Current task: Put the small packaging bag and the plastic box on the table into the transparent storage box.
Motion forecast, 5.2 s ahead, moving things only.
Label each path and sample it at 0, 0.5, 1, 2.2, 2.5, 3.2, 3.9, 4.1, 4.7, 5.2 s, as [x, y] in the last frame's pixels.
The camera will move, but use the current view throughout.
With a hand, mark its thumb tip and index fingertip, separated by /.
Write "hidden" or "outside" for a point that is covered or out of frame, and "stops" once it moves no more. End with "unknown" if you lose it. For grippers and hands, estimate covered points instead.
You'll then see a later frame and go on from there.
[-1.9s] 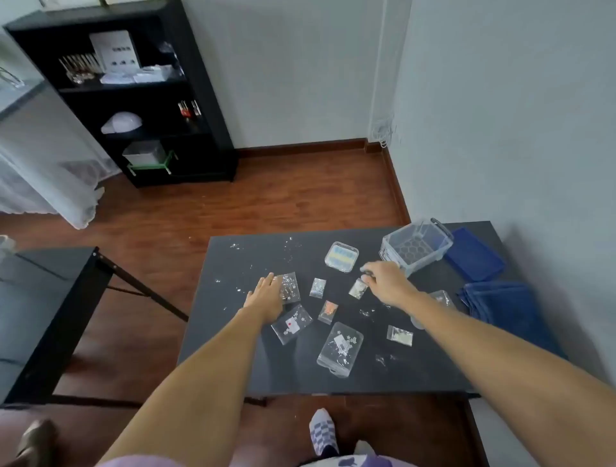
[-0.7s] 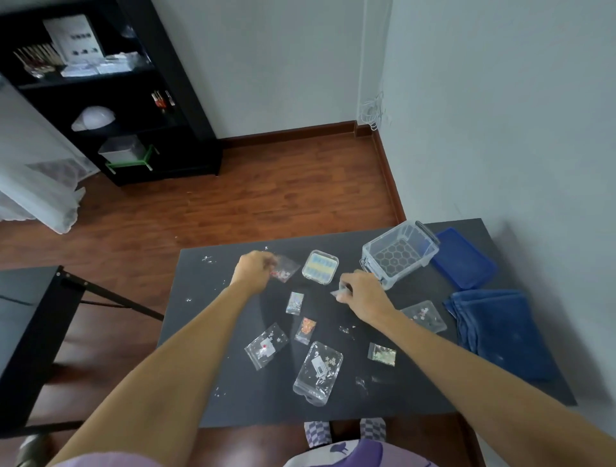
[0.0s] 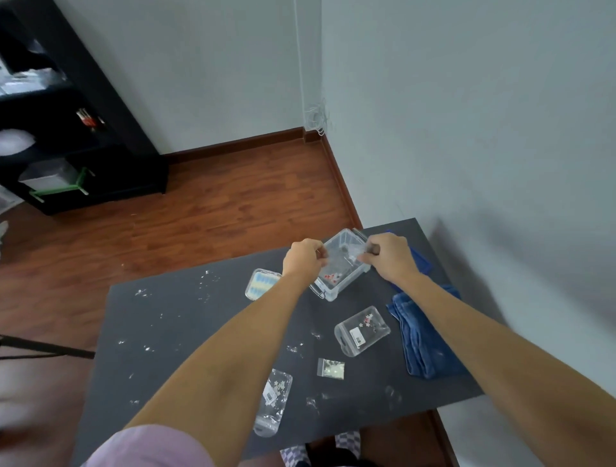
tiny bag of white pieces: [359, 251] [347, 260] [345, 268] [345, 268] [345, 268] hidden hidden hidden hidden hidden
tiny bag of pale blue pieces: hidden hidden [241, 325] [323, 263] [330, 268] hidden hidden hidden hidden hidden
tiny bag of orange pieces: [253, 356] [253, 356] [253, 356] [253, 356] [253, 356] [253, 356] [255, 354] [251, 351] [233, 353] [218, 354]
tiny bag of yellow-green pieces: [331, 369] [331, 369] [331, 369] [331, 369] [331, 369] [331, 369] [328, 371] [327, 370] [304, 349] [331, 273]
clear rounded pouch of charms: [362, 331] [362, 331] [358, 332] [385, 277] [378, 246] [335, 267] [333, 274] stops
left hand: [322, 263]/[326, 260] [306, 261]/[300, 256] [251, 326]/[227, 320] [327, 265]/[326, 263] [328, 269]/[332, 268] [245, 338]/[243, 316] [248, 361]/[248, 344] [247, 356]/[245, 348] [203, 378]/[196, 384] [217, 374]/[210, 363]
right hand: [360, 257]/[369, 260] [348, 263]/[352, 262] [370, 297]/[374, 293] [393, 273]/[399, 280] [393, 241]/[398, 257] [349, 257]/[351, 263] [335, 367]/[339, 355] [334, 375]/[334, 357] [321, 344]/[328, 346] [346, 261]/[344, 255]

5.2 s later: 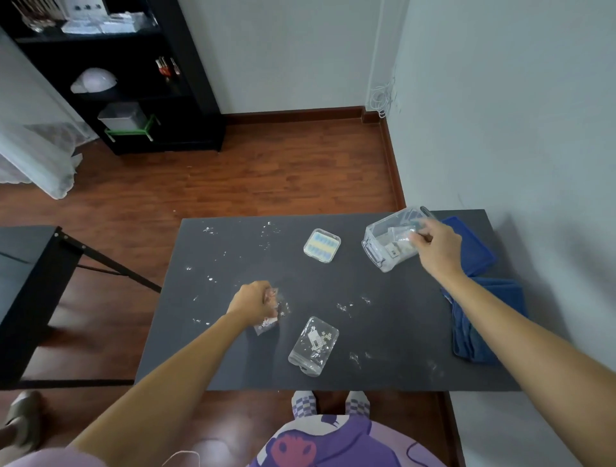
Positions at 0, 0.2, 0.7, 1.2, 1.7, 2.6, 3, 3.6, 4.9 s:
transparent storage box: [397, 238] [397, 238] [409, 239] [391, 241] [383, 242] stops
small square plastic case: [321, 246] [321, 246] [321, 246] [321, 246] [325, 245] [366, 230] [372, 243] [379, 246] [379, 246]
tiny bag of orange pieces: [271, 298] [287, 271] [379, 219] [382, 240] [382, 240] hidden hidden hidden hidden
clear labelled zip bag: [270, 314] [294, 287] [393, 238] [374, 247] [374, 247] hidden hidden hidden hidden
tiny bag of yellow-green pieces: [416, 234] [424, 224] [427, 233] [427, 233] [427, 233] hidden hidden hidden hidden
clear rounded pouch of silver charms: [314, 346] [314, 346] [314, 346] [314, 346] [314, 346] [314, 346] [314, 346] [314, 346] [384, 240]
left hand: [270, 313]/[266, 302] [297, 286]/[288, 279] [389, 230]/[383, 225] [350, 231]/[344, 211] [330, 265]/[314, 244] [370, 247]/[365, 213] [375, 253]/[373, 232] [313, 361]/[314, 299] [380, 225]/[386, 224]
right hand: [414, 234]/[412, 229] [426, 225]/[427, 228] [444, 236]/[441, 225] [431, 248]/[427, 239] [420, 248]/[421, 240] [417, 249]/[421, 240] [416, 249]/[418, 240] [417, 249]/[420, 242] [417, 251]/[412, 250]

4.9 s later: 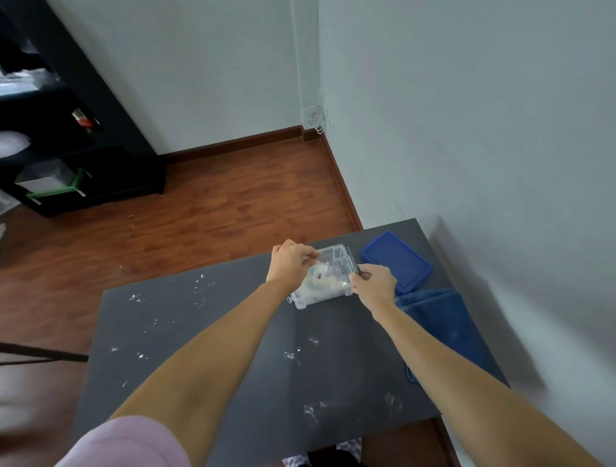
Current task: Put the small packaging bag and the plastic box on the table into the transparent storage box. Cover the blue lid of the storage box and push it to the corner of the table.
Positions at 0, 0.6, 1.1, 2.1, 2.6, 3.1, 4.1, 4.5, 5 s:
transparent storage box: [323, 276] [324, 275] [323, 275] [323, 283] [322, 285] [323, 281] [358, 259] [386, 241] [391, 237]
blue lid: [397, 261] [397, 261] [391, 256] [315, 271] [315, 274] [320, 271] [358, 249] [387, 230] [391, 227]
left hand: [312, 259]/[319, 256] [320, 298]/[294, 254] [321, 299]/[296, 254] [295, 277]/[283, 257] [293, 283]/[288, 260] [293, 283]/[283, 276] [332, 259]/[333, 253] [362, 238]/[363, 236] [371, 236]/[365, 230]
right hand: [355, 277]/[350, 277] [383, 267]/[384, 262] [380, 281]/[402, 245] [334, 297]/[317, 243] [331, 297]/[313, 244] [331, 277]/[353, 268] [379, 247]/[390, 240] [410, 229]/[411, 226] [414, 224]/[423, 219]

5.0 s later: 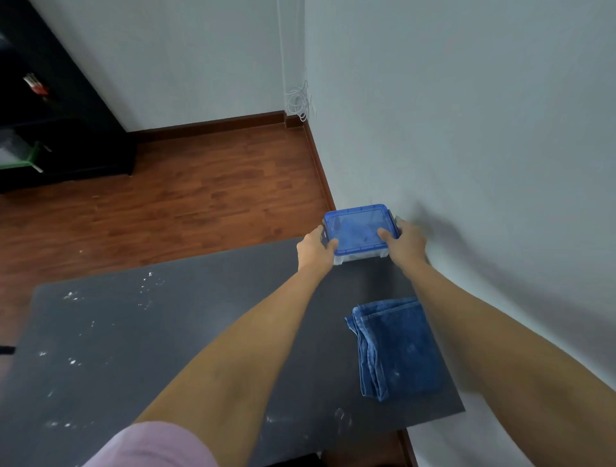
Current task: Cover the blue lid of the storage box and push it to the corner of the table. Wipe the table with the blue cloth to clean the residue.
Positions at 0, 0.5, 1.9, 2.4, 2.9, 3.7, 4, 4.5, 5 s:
blue cloth: [395, 348] [395, 345] [316, 442] [253, 420] [298, 348] [134, 397] [208, 414] [136, 456] [81, 462]
left hand: [334, 240]/[329, 233] [203, 360]/[204, 341] [170, 447]/[164, 410] [171, 448]/[166, 409] [171, 447]/[165, 409] outside outside outside outside
right hand: [380, 230]/[391, 223] [377, 341]/[393, 316] outside/[284, 426] [214, 436]/[224, 394] [262, 352]/[280, 320] [92, 425]/[89, 389] [165, 438]/[171, 398] outside/[86, 450] outside/[31, 447]

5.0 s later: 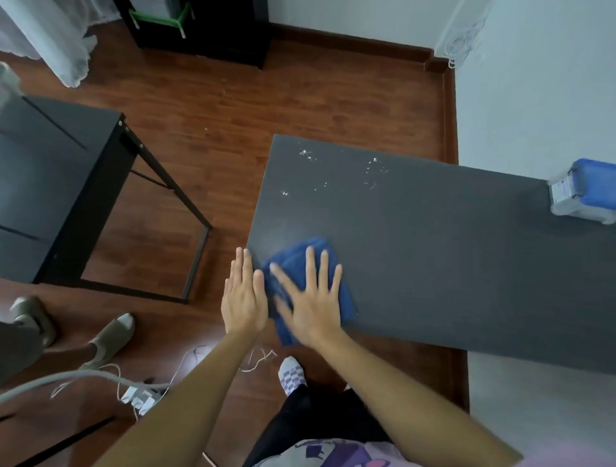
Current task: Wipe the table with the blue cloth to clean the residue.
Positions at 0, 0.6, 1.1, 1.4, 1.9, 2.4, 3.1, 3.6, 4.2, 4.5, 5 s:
blue cloth: [307, 289] [378, 202] [353, 236] [314, 152] [284, 166] [423, 170] [323, 152] [409, 223] [344, 211] [389, 243] [341, 293]
left hand: [256, 273]/[246, 251] [278, 236]/[251, 217] [277, 237]/[250, 217] [276, 238]/[251, 217] [275, 237]/[250, 217] [275, 238]/[250, 218] [276, 238]/[251, 217] [277, 238]/[251, 218] [274, 243]/[252, 219] [261, 267]/[245, 245] [258, 270]/[245, 244]
right hand: [279, 292]/[282, 261] [352, 199]/[362, 177] [327, 238]/[334, 210] [289, 152]/[295, 132] [258, 171]/[260, 150] [410, 156]/[418, 155] [307, 140]/[307, 134] [392, 221]/[402, 199] [321, 215]/[326, 190] [365, 244]/[370, 220] [319, 295]/[325, 267]

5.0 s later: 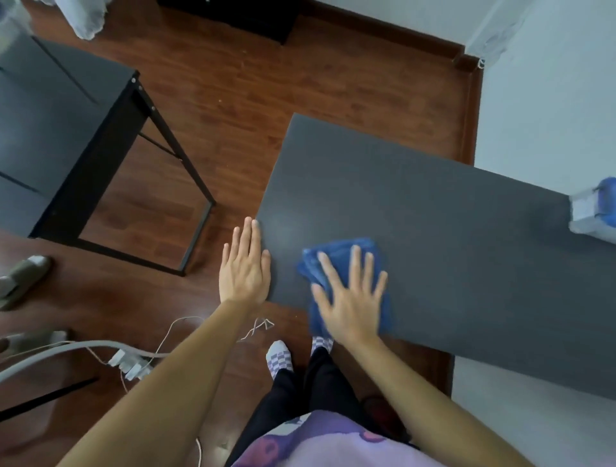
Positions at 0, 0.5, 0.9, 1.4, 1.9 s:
blue cloth: [345, 286] [326, 278] [491, 333] [498, 272] [444, 176]
left hand: [262, 252]/[252, 224] [263, 251]/[251, 223] [308, 239]/[298, 208] [361, 234]/[344, 208] [360, 235]/[342, 209]
right hand: [322, 285]/[331, 257] [301, 274]/[317, 247] [469, 308]/[495, 301] [476, 250]/[501, 241] [425, 170]/[434, 152]

